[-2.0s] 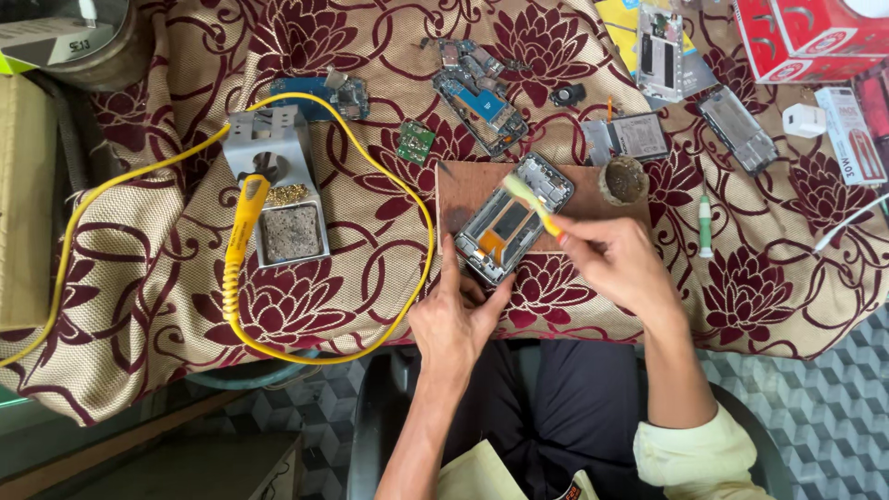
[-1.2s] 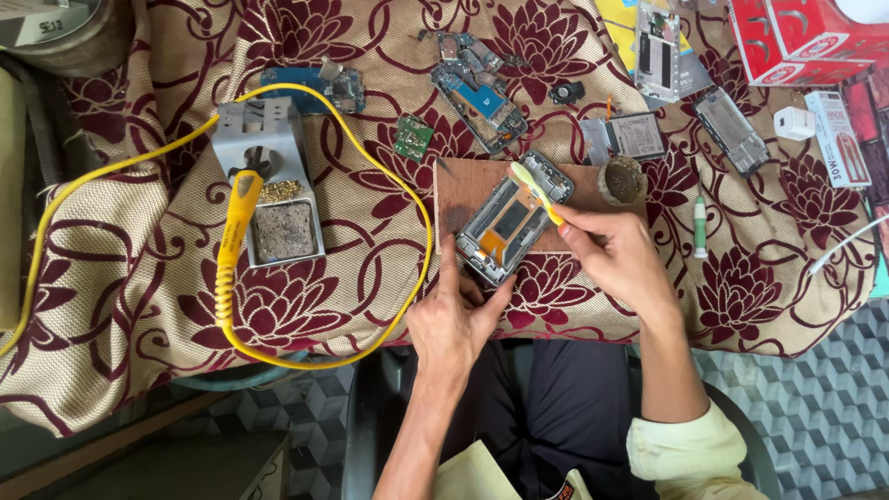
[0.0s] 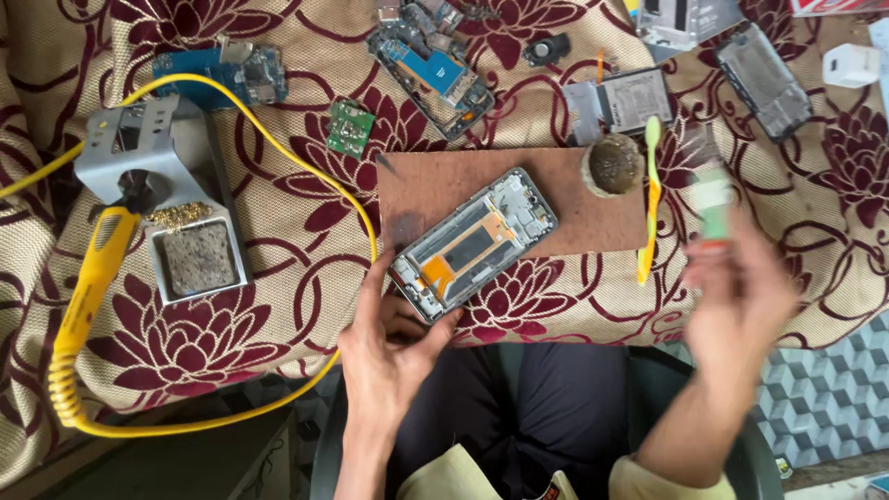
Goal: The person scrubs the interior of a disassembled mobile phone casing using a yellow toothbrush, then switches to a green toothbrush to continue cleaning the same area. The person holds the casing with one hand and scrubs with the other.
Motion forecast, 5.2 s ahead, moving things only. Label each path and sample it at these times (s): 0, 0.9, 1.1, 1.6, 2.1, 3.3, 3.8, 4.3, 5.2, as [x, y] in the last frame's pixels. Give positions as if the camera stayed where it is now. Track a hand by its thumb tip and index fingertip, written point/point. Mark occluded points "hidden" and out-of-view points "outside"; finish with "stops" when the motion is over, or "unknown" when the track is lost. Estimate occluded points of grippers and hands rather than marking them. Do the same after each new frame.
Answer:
small green screwdriver with white cap: [713, 211] [543, 249] [538, 242] [535, 243] [548, 247] [536, 255] [535, 258] [537, 268] [532, 268]
left hand: [453, 319]/[386, 251] [455, 313]/[386, 257] [454, 314]/[387, 257] [455, 319]/[384, 256] [462, 327]/[383, 262] [465, 325]/[393, 262] [464, 325]/[396, 262] [466, 327]/[401, 264] [468, 330]/[400, 270]
right hand: [708, 253]/[711, 220] [533, 234]/[537, 227] [532, 226]/[529, 222] [517, 227]/[511, 222] [524, 229]/[511, 234] [515, 230]/[507, 232] [514, 232]/[505, 236] [515, 234]/[506, 237] [510, 237]/[501, 240]

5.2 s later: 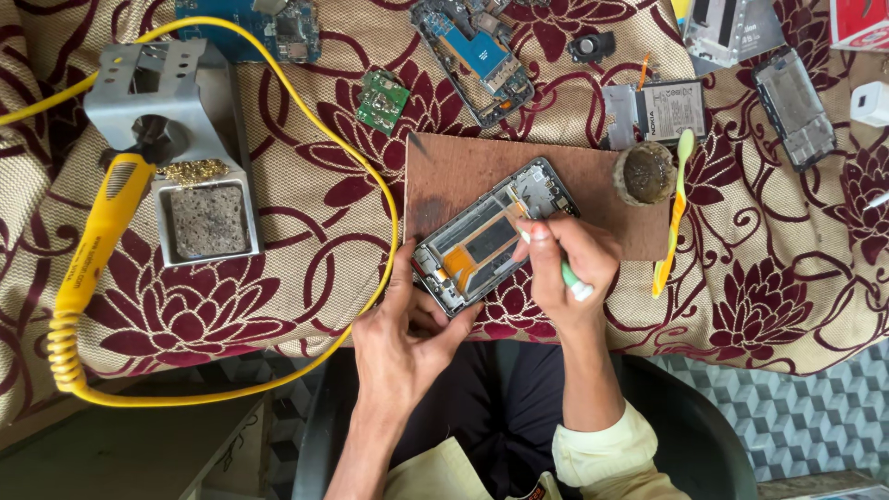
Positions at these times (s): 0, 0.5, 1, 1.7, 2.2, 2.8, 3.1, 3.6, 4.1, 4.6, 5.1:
small green screwdriver with white cap: [554, 258] [552, 249] [552, 254] [556, 262] [539, 268] [528, 279] [523, 286] [538, 268] [515, 294] [524, 292] [539, 277]
right hand: [536, 222]/[523, 222] [542, 216]/[530, 217] [540, 220]/[528, 226] [538, 226]/[527, 228] [526, 236]/[516, 237] [514, 245]/[501, 246] [508, 248]/[502, 253] [518, 236]/[508, 243] [505, 254]/[494, 260] [514, 247]/[498, 251] [531, 239]/[514, 244]

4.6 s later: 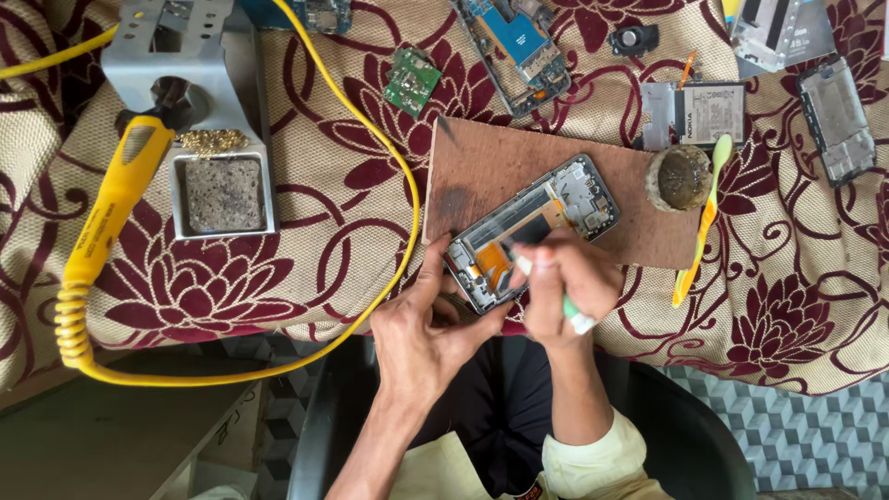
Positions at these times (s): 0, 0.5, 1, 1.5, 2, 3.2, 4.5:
small green screwdriver with white cap: [550, 292] [567, 276] [530, 303] [563, 284] [571, 293] [562, 280] [559, 283]
right hand: [545, 244]/[525, 246] [564, 237]/[543, 240] [536, 254]/[525, 263] [556, 242]/[536, 244] [565, 253]/[540, 248] [560, 238]/[538, 242] [554, 241]/[533, 245]

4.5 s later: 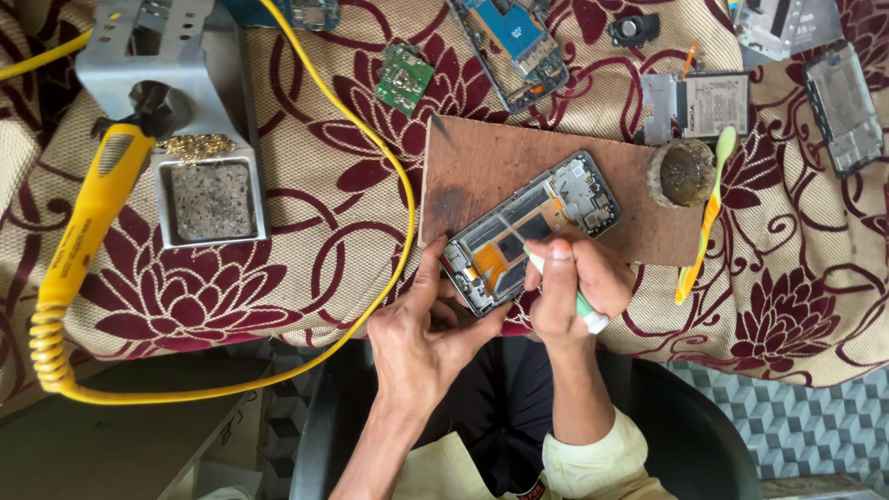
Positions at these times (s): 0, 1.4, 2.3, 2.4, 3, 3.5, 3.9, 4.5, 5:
open phone casing with orange flex cable: [529, 233] [529, 233] [531, 232] [527, 232] [499, 210] [534, 215] stops
yellow and light green toothbrush: [710, 214] [710, 214] [710, 214] [710, 214] [710, 214] [752, 212] [790, 281] [585, 216] [563, 184]
small green screwdriver with white cap: [561, 286] [567, 286] [546, 298] [570, 287] [865, 206] [873, 230] stops
left hand: [498, 311]/[437, 235] [496, 313]/[437, 236] [496, 314]/[440, 236] [494, 311]/[431, 238] [487, 297]/[381, 228] [511, 297]/[411, 216] [510, 298]/[419, 218] [513, 297]/[429, 215] [515, 297]/[442, 219]
right hand: [555, 242]/[534, 246] [564, 245]/[542, 248] [539, 257]/[525, 259] [572, 251]/[556, 250] [798, 235]/[836, 205] [753, 223]/[766, 194] [761, 274]/[760, 265] [568, 198]/[574, 183] [561, 182]/[558, 161]

